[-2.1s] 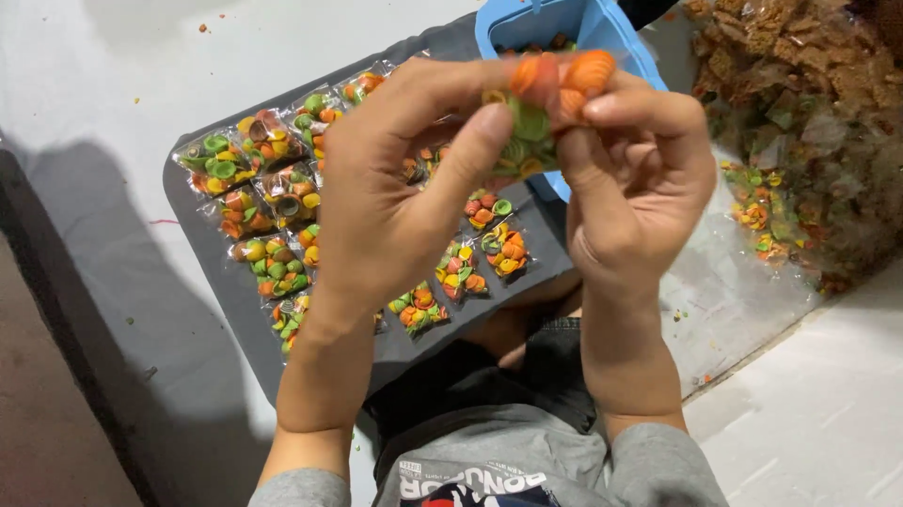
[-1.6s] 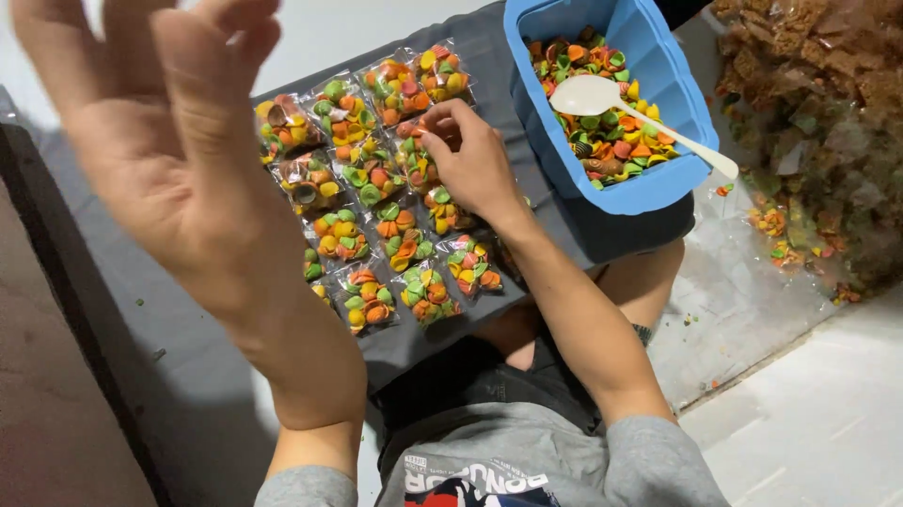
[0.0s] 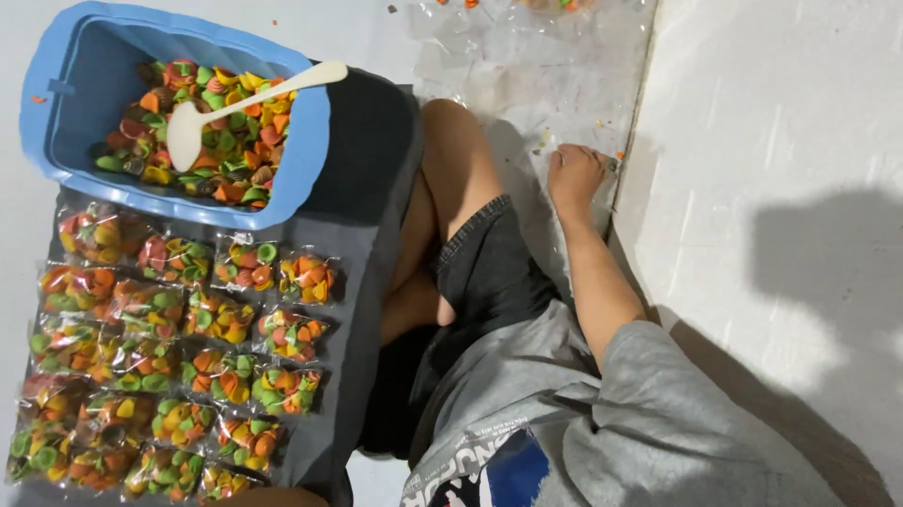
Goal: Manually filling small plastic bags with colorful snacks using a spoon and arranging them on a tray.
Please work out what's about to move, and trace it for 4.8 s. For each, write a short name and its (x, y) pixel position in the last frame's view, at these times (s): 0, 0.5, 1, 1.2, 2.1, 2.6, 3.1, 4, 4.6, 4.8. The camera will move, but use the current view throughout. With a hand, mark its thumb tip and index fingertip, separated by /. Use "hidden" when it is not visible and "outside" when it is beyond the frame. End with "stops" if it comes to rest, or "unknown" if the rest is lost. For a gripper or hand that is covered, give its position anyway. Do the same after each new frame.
small clear plastic snack bag: hidden hidden (595, 104) (415, 181) outside outside outside outside outside (9, 473)
right hand: (559, 154)/(560, 148) (586, 119)/(592, 119) (617, 66)/(602, 76) (439, 182)/(453, 183) outside outside outside outside outside (42, 483)/(34, 489)

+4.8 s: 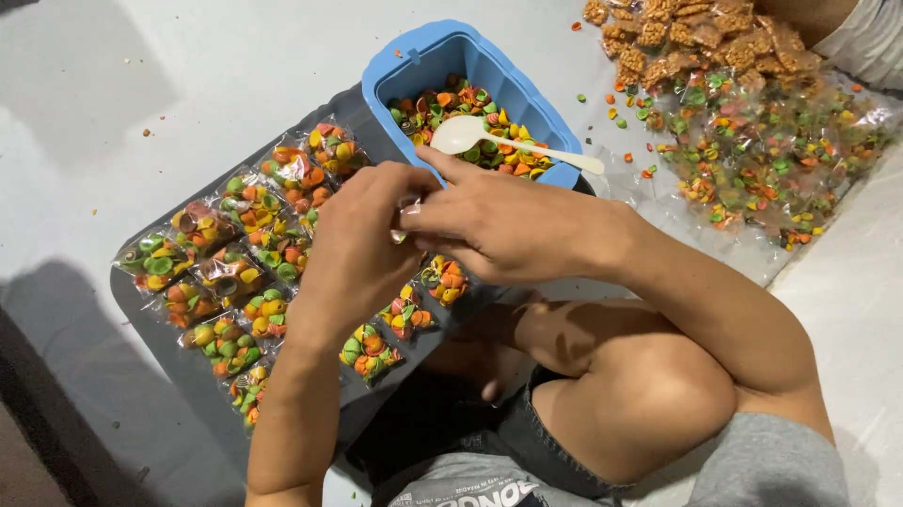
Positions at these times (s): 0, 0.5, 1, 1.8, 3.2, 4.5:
small clear plastic snack bag: (405, 221) (422, 170) (415, 168) (418, 167) (442, 155) (429, 145)
white plastic spoon: (508, 144) (499, 130) (499, 70) (542, 88) (599, 93) (596, 59)
left hand: (426, 235)/(430, 187) (432, 184)/(406, 145) (427, 179)/(398, 133) (435, 177)/(401, 122) (449, 166)/(417, 115) (434, 175)/(403, 101)
right hand: (436, 238)/(423, 238) (495, 113)/(495, 84) (493, 73)/(495, 59) (514, 104)/(514, 92) (550, 116)/(550, 103) (511, 73)/(525, 60)

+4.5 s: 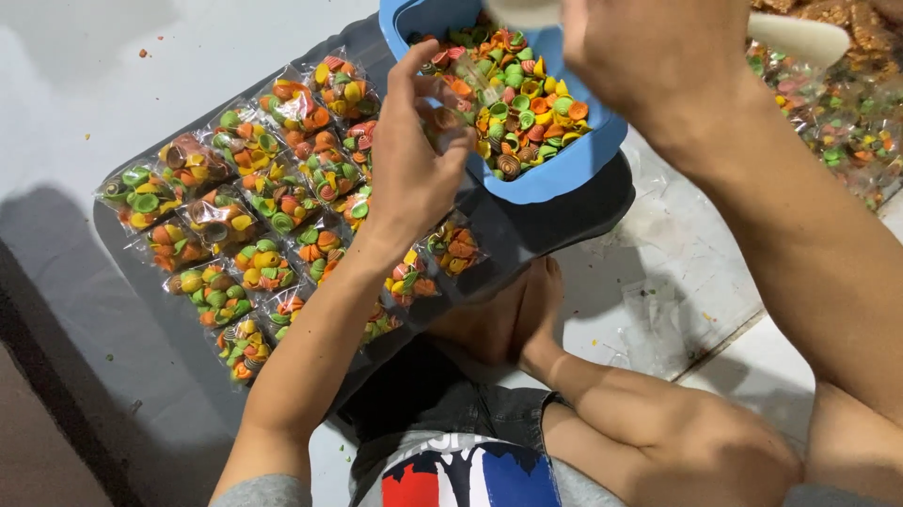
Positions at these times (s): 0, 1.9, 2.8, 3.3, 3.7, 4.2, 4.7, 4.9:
small clear plastic snack bag: (459, 99) (467, 102) (485, 91) (489, 90) (484, 89) (475, 94) (447, 74) (450, 75)
white plastic spoon: (649, 21) (607, 27) (546, 7) outside outside (522, 2) (550, 33) (582, 35)
left hand: (460, 134)/(435, 43) (489, 138)/(445, 36) (510, 149)/(480, 53) (513, 140)/(497, 59) (494, 117)/(489, 71) (495, 119)/(482, 65) (442, 76)/(451, 60) (447, 79)/(463, 61)
right hand: (560, 23)/(578, 8) (523, 15)/outside (508, 40)/(493, 5) (516, 25)/(508, 5) (515, 21)/outside (512, 28)/(487, 4) (542, 45)/(566, 36) (559, 17)/(565, 11)

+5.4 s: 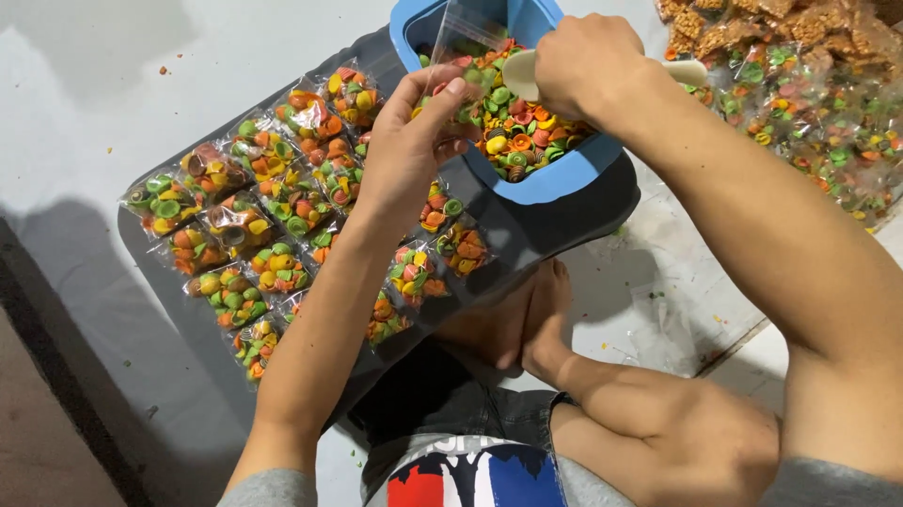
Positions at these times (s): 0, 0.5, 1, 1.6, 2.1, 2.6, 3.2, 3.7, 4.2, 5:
small clear plastic snack bag: (459, 77) (462, 78) (448, 73) (427, 68) (440, 70) (451, 74) (466, 85) (464, 94) stops
white plastic spoon: (586, 73) (566, 71) (574, 88) (544, 83) (562, 102) (557, 110) (610, 85) (629, 52) (632, 36) (608, 43)
left hand: (453, 88)/(464, 76) (453, 94)/(464, 78) (448, 85)/(463, 72) (415, 74)/(427, 64) (432, 81)/(439, 70) (444, 87)/(450, 74) (456, 95)/(459, 83) (464, 105)/(464, 88) (477, 106)/(467, 81) (486, 115)/(473, 65)
right hand: (562, 81)/(574, 71) (531, 49)/(545, 39) (535, 95)/(561, 94) (527, 78)/(548, 89) (531, 100)/(552, 105) (536, 106)/(559, 114) (557, 89)/(588, 96) (576, 55)/(608, 94) (570, 31)/(607, 75) (545, 15)/(582, 42)

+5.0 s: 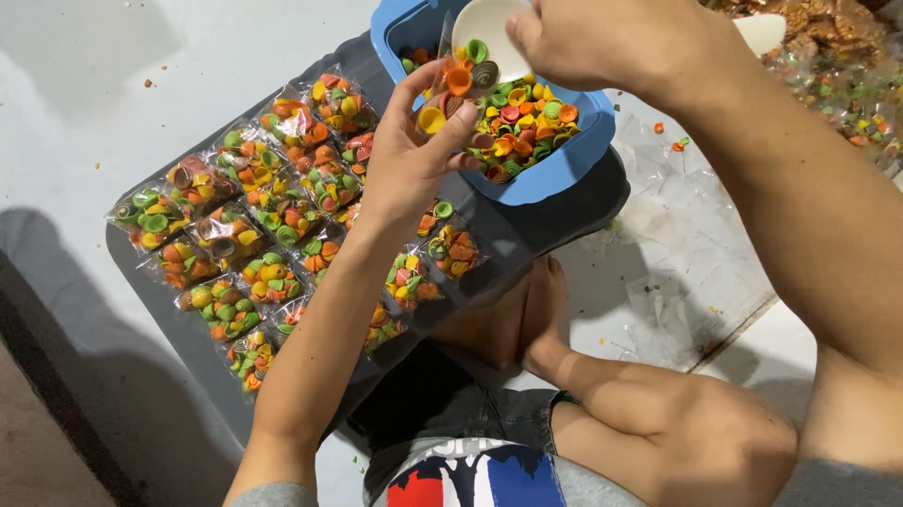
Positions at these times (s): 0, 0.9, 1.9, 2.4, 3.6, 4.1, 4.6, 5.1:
small clear plastic snack bag: (449, 92) (445, 100) (433, 100) (499, 138) (484, 113) (352, 148) (286, 38) (303, 94)
white plastic spoon: (586, 35) (552, 24) (557, 107) stops
left hand: (468, 114)/(453, 64) (431, 85)/(450, 77) (405, 75)/(450, 62) (467, 106)/(511, 70) (452, 115)/(453, 100) (309, 120)/(301, 65) (196, 50)/outside (201, 36)/outside
right hand: (522, 11)/(561, 36) (539, 14)/(564, 55) outside (533, 162)/(517, 81) (536, 115)/(510, 123) (414, 170)/(329, 81) (325, 83)/(285, 2) (321, 75)/(302, 49)

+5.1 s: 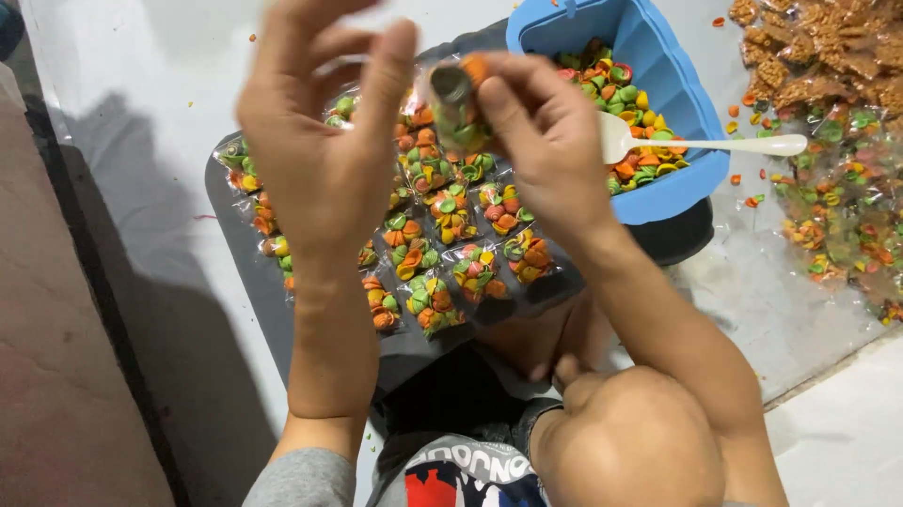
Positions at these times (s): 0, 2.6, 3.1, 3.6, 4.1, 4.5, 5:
empty clear plastic bag: hidden hidden hidden hidden outside (664, 273) (657, 191)
right hand: (487, 92)/(469, 62) (668, 293)/(683, 283) (665, 287)/(668, 285) (766, 326)/(772, 317) outside (627, 223)/(629, 220) (716, 196)/(723, 165)

